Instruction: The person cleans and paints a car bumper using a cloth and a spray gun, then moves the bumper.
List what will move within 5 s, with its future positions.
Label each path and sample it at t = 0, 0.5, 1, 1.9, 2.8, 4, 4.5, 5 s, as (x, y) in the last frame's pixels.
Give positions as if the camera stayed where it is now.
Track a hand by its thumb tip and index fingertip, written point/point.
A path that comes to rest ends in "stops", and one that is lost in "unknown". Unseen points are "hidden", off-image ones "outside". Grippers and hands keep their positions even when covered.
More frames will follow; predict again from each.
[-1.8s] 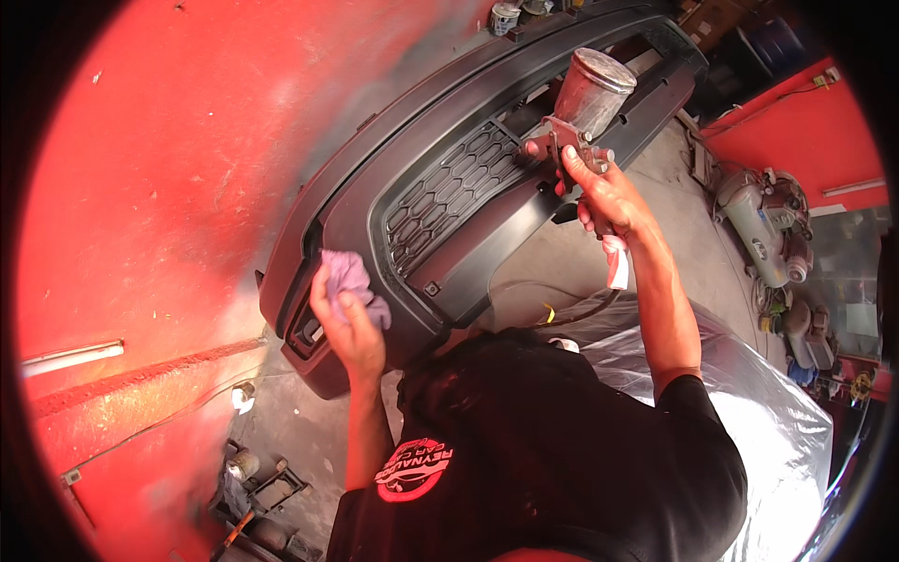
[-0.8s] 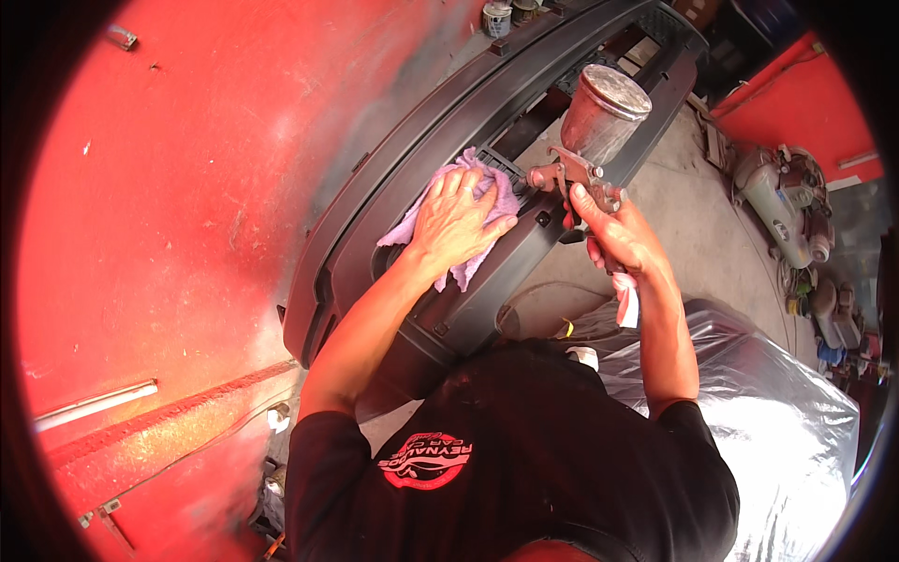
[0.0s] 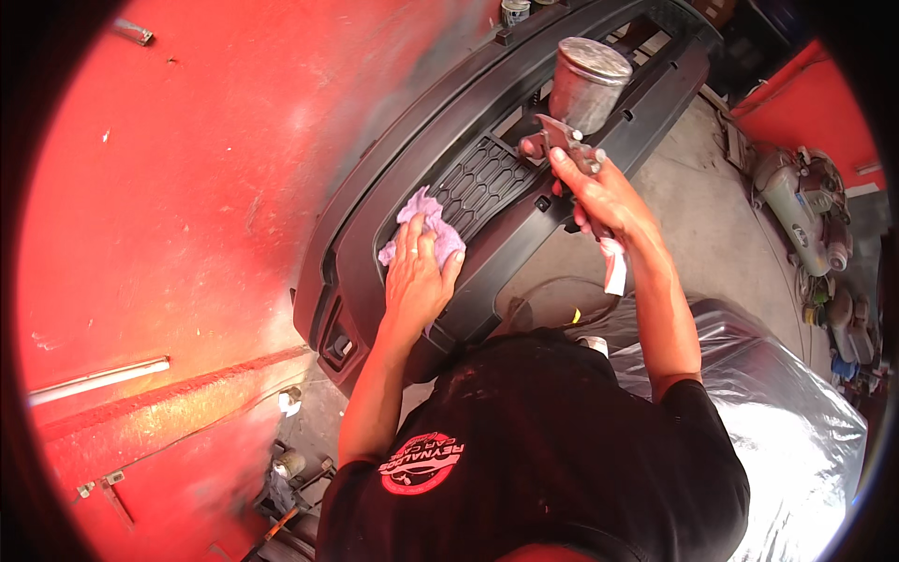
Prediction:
purple cloth: (426, 232) (420, 238) (428, 227) (455, 191) (448, 219) (381, 408) (353, 508) (373, 517)
metal spray gun with paint cup: (572, 126) (526, 122) (514, 119) (619, 154) (640, 91) (379, 340) (244, 480) (276, 533)
left hand: (460, 256)/(436, 232) (454, 257)/(432, 236) (464, 244)/(447, 221) (512, 167)/(491, 134) (487, 219)/(481, 193) (343, 394)/(360, 393) (343, 504)/(345, 500) (366, 511)/(372, 510)
right hand: (552, 146)/(562, 181) (505, 148)/(503, 153) (497, 146)/(496, 150) (610, 178)/(600, 205) (621, 112)/(626, 131) (382, 364)/(405, 341) (251, 491)/(271, 478) (283, 534)/(291, 528)

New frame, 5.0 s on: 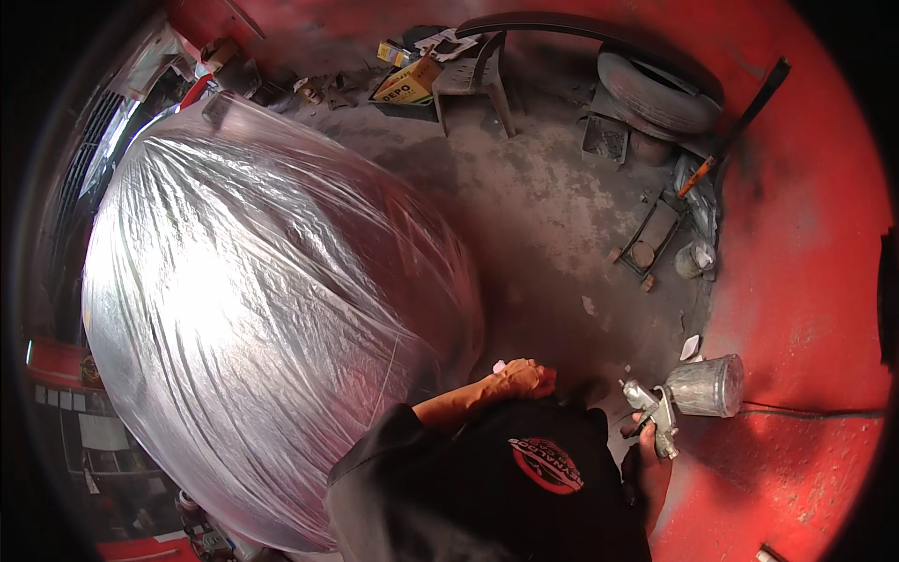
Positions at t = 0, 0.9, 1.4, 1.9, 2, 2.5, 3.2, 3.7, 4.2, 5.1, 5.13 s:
purple cloth: (542, 375) (716, 300) (672, 206) (642, 181) (633, 176) (622, 176) (553, 179) outside (544, 72) (728, 44) (728, 44)
metal spray gun with paint cup: (669, 402) (781, 182) (735, 132) (688, 106) (672, 104) (665, 109) (666, 121) (657, 129) (653, 120) (740, 176) (750, 186)
left hand: (549, 391)/(544, 386) (740, 273)/(737, 293) (688, 191)/(694, 201) (654, 169)/(657, 181) (645, 167)/(649, 177) (621, 176)/(626, 166) (533, 173)/(533, 177) outside (571, 26)/(559, 43) (684, 2)/(703, 11) (676, 16)/(693, 22)
right hand: (649, 426)/(640, 418) (763, 196)/(756, 207) (712, 135)/(713, 137) (667, 111)/(666, 115) (652, 111)/(650, 113) (650, 119)/(647, 121) (652, 130)/(651, 148) (646, 140)/(650, 157) (643, 135)/(640, 144) (725, 176)/(721, 186) (733, 183)/(728, 193)

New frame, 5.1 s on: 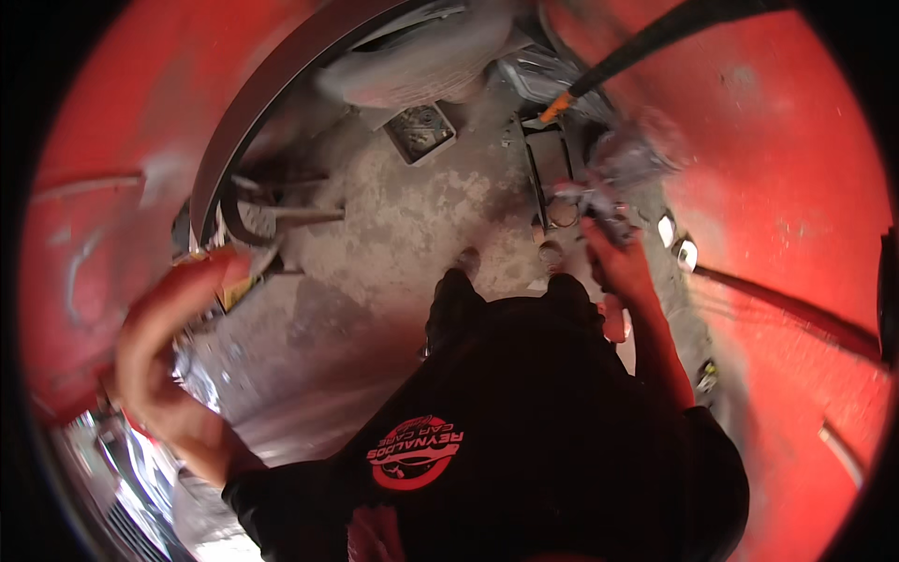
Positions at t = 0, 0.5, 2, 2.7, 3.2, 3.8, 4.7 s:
purple cloth: (375, 535) (375, 535) (375, 535) (375, 535) (375, 535) (803, 480) (718, 533)
metal spray gun with paint cup: (611, 190) (712, 446) (676, 527) (696, 476) (698, 467) (698, 471) (697, 475)
left hand: (230, 374)/(230, 264) (496, 267)/(513, 251) (671, 476)/(660, 473) (734, 455)/(748, 453) (737, 462)/(739, 463) (773, 499)/(771, 498) (723, 526)/(722, 529)
right hand: (584, 228)/(585, 241) (700, 414)/(701, 410) (684, 519)/(680, 510) (710, 461)/(702, 456) (714, 455)/(706, 446) (715, 459)/(709, 449) (714, 467)/(709, 458)

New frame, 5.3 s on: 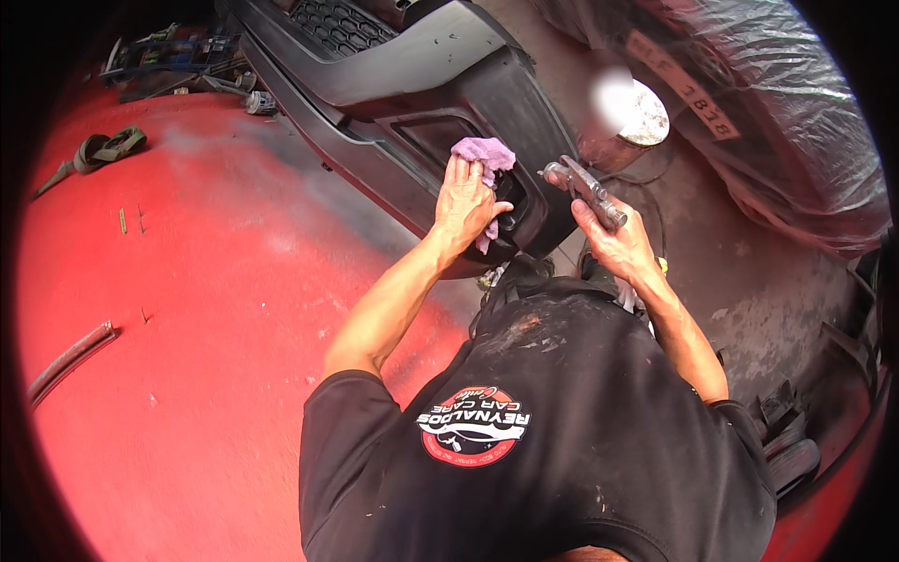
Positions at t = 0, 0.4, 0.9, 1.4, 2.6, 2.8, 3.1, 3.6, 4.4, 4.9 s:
purple cloth: (483, 171) (392, 114) (480, 81) (530, 226) (579, 230) (570, 231) (522, 144) (500, 90) (481, 40) (448, 152)
metal spray gun with paint cup: (596, 169) (615, 185) (551, 152) (570, 199) (539, 150) (518, 132) (515, 103) (536, 128) (620, 168) (649, 202)
left hand: (510, 208)/(483, 172) (372, 106)/(352, 108) (439, 129)/(439, 110) (493, 233)/(487, 191) (524, 253)/(521, 197) (519, 246)/(514, 198) (412, 152)/(412, 138) (487, 130)/(473, 107) (522, 66)/(513, 34) (464, 207)/(450, 183)
right hand: (574, 207)/(577, 205) (582, 218)/(587, 229) (526, 197)/(538, 187) (547, 233)/(561, 251) (519, 189)/(539, 187) (500, 170)/(526, 175) (494, 149)/(514, 144) (502, 172)/(516, 161) (576, 196)/(583, 193) (615, 220)/(623, 221)

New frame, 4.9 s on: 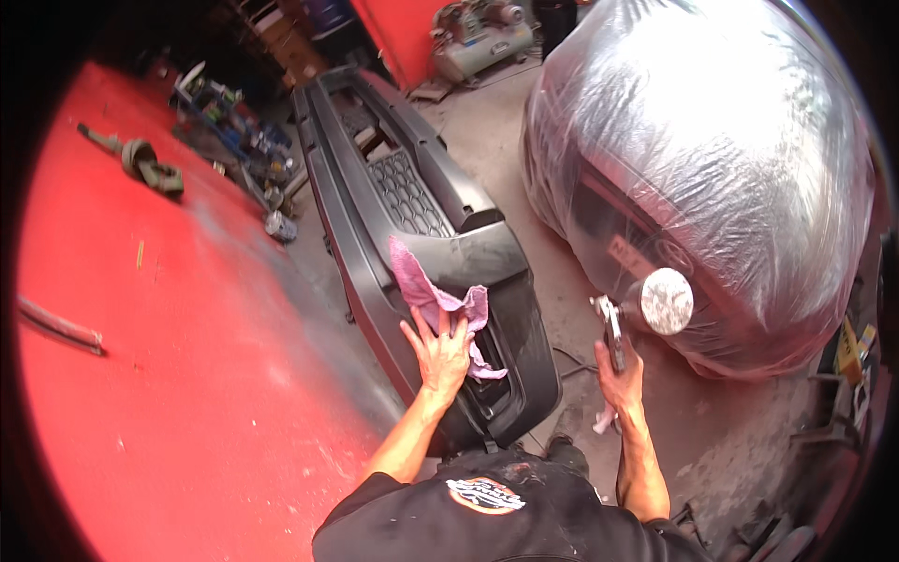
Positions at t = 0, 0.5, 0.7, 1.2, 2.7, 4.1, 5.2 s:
purple cloth: (442, 305) (420, 331) (416, 326) (409, 338) (435, 486) (432, 481) (489, 476)
metal spray gun with paint cup: (629, 319) (558, 314) (563, 320) (587, 338) (523, 425) (497, 420) (580, 402)
left hand: (469, 334)/(462, 309) (443, 358)/(433, 334) (438, 356)/(428, 331) (452, 359)/(417, 342) (437, 459)/(398, 446) (440, 465)/(405, 450) (497, 463)/(481, 442)
right hand: (603, 336)/(608, 341) (533, 344)/(548, 334) (538, 350)/(552, 342) (561, 370)/(567, 371) (529, 455)/(542, 449) (508, 448)/(521, 440) (580, 437)/(578, 429)

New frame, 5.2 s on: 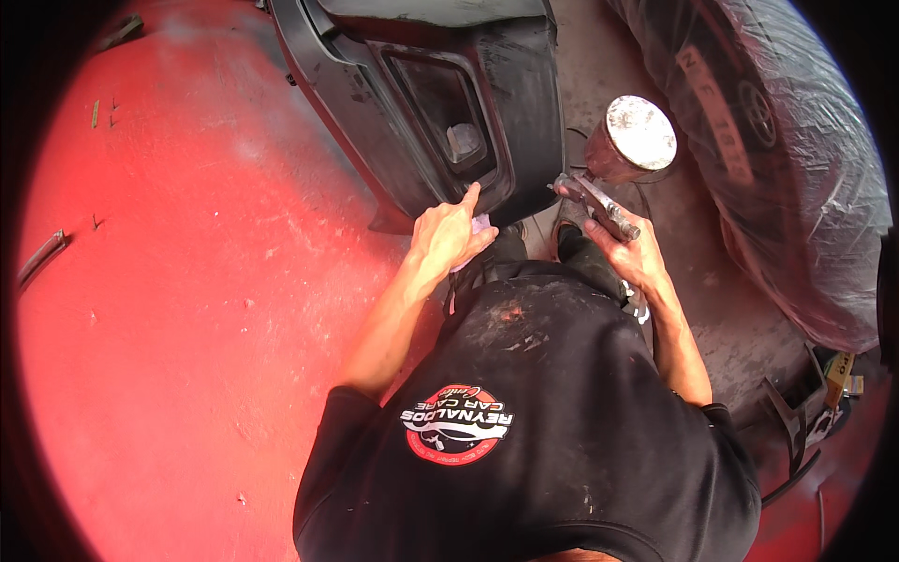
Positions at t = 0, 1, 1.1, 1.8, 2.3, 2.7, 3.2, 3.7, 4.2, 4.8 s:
purple cloth: (473, 236) (421, 242) (434, 226) (465, 230) (479, 197) (489, 184) (425, 89) (478, 207) (334, 107) (339, 115)
metal spray gun with paint cup: (607, 183) (623, 167) (619, 162) (609, 170) (618, 172) (582, 163) (537, 64) (563, 136) (562, 106) (614, 112)
left hand: (485, 222)/(473, 192) (430, 208)/(414, 216) (428, 191)/(420, 190) (467, 211)/(474, 202) (480, 230)/(480, 194) (490, 226)/(484, 215) (391, 79)/(389, 40) (472, 215)/(466, 184) (339, 104)/(327, 102) (340, 107)/(344, 100)
right hand: (592, 227)/(593, 214) (607, 209)/(608, 202) (601, 209)/(601, 201) (591, 216)/(588, 199) (595, 214)/(597, 205) (569, 212)/(575, 212) (511, 115)/(522, 112) (545, 178)/(550, 174) (545, 157)/(550, 140) (585, 149)/(596, 162)

